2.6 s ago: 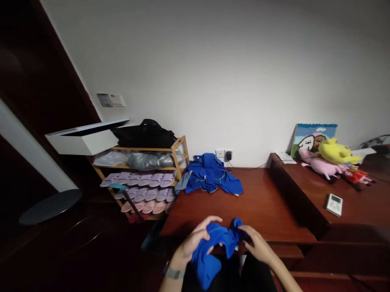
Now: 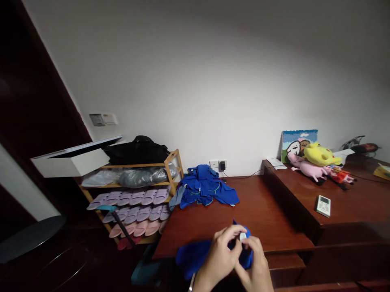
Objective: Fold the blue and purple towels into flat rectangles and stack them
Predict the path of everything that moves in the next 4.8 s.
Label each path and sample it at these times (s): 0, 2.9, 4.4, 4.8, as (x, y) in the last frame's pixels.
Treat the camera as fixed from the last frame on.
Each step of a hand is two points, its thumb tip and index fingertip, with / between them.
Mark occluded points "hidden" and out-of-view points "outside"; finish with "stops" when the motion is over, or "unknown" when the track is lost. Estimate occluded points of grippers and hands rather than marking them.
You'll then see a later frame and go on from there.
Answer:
blue towel with white tag: (201, 255) (234, 271) (231, 234) (232, 230)
left hand: (243, 239)/(248, 233) (161, 238)/(165, 233) (172, 249)/(177, 248) (193, 213)/(195, 209)
right hand: (240, 254)/(243, 243) (322, 261)/(328, 262) (280, 234)/(278, 234) (255, 213)/(255, 207)

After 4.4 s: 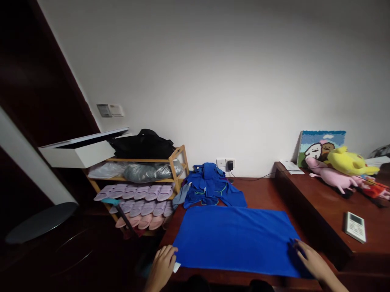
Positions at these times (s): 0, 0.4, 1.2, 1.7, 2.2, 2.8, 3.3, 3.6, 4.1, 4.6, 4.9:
left hand: (173, 253)/(179, 252) (197, 214)/(200, 209) (197, 213)/(197, 206) (196, 213)/(196, 208) (197, 212)/(196, 208) (196, 214)/(196, 205) stops
right hand: (295, 250)/(292, 249) (265, 220)/(265, 213) (242, 208)/(240, 204) (218, 192)/(217, 191) (202, 209)/(199, 207) (200, 200)/(197, 199) (253, 218)/(251, 211) (225, 213)/(226, 205) (264, 215)/(265, 208) (260, 212)/(263, 204) (210, 213)/(213, 204)

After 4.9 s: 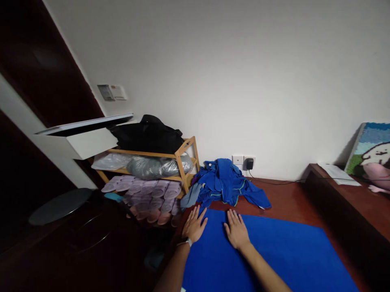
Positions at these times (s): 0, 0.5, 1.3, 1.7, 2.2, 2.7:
right hand: (225, 223)/(228, 211) (305, 236)/(305, 225) (226, 264)/(229, 243) (329, 291)/(326, 271) (299, 258)/(300, 242) (280, 232)/(280, 220)

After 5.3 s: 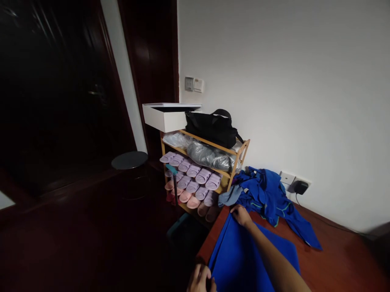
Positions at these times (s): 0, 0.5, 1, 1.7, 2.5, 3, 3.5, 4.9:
blue towel with white tag: (247, 255) (260, 272) outside outside outside (300, 283) (292, 280) (292, 280)
right hand: (235, 214)/(230, 213) (263, 218)/(258, 217) outside unknown

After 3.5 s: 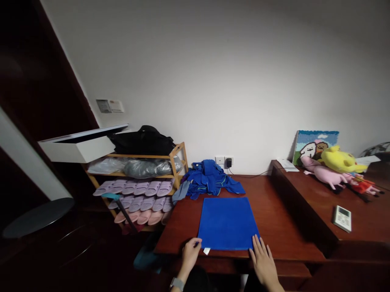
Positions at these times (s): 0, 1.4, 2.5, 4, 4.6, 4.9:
left hand: (200, 242)/(202, 241) (223, 237)/(220, 224) (243, 226)/(240, 215) (212, 208)/(207, 201) (238, 206)/(237, 198) (230, 206)/(227, 199)
right hand: (250, 252)/(250, 239) (246, 239)/(249, 228) (244, 227)/(246, 218) (242, 210)/(245, 204) (241, 207)/(243, 200) (241, 206)/(243, 200)

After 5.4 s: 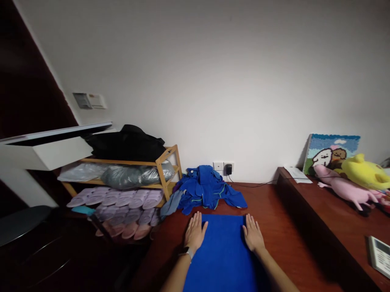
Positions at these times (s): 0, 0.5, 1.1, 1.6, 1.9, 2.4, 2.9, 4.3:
blue towel with white tag: (222, 251) (222, 251) (222, 251) (230, 253) (244, 252) (250, 256) (274, 251) (261, 195)
blue towel with green trim: (230, 196) (230, 196) (230, 196) (230, 196) (230, 196) (230, 196) (230, 196) (219, 195)
left hand: (208, 224)/(203, 213) (234, 263)/(231, 243) (200, 273)/(195, 252) (205, 270)/(199, 250) (216, 270)/(213, 249) (185, 252)/(186, 238) (184, 253)/(186, 238) (180, 257)/(185, 240)
right hand: (244, 227)/(247, 217) (249, 258)/(252, 243) (247, 279)/(250, 258) (250, 275)/(252, 257) (267, 276)/(267, 257) (240, 260)/(241, 244) (259, 254)/(261, 238) (217, 202)/(216, 202)

